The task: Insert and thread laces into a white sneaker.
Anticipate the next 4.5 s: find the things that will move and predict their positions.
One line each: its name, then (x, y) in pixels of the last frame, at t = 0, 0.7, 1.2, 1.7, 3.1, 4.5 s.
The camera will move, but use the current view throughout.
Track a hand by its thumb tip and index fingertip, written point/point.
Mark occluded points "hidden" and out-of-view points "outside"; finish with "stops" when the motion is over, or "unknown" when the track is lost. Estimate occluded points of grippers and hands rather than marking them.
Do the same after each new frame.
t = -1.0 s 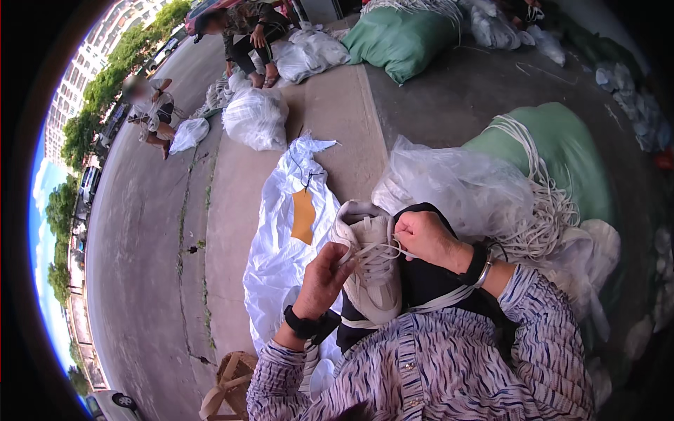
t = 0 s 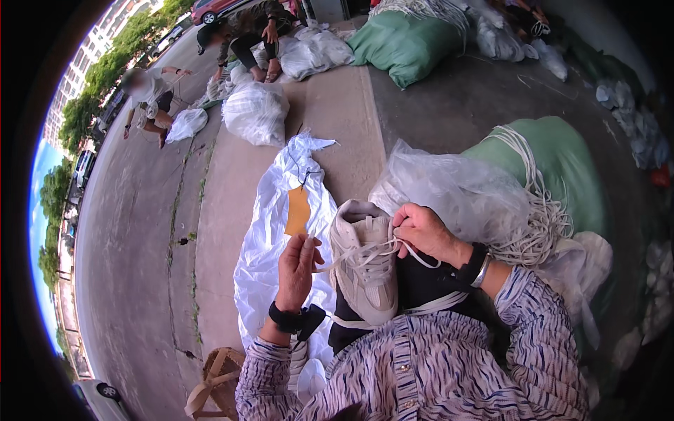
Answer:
white sneaker: (364, 263) (366, 263) (366, 263) (367, 263) (366, 264) (349, 267)
white shoelace: (371, 255) (375, 255) (377, 255) (379, 252) (375, 256) (342, 248)
left hand: (309, 239)/(318, 244) (343, 248)/(346, 254) (345, 245)/(352, 255) (347, 243)/(354, 253) (355, 238)/(355, 249) (311, 223)/(319, 222)
right hand: (396, 235)/(392, 227) (402, 234)/(399, 229) (399, 232)/(400, 233) (403, 148)/(404, 152) (379, 219)/(378, 217) (371, 211)/(363, 201)

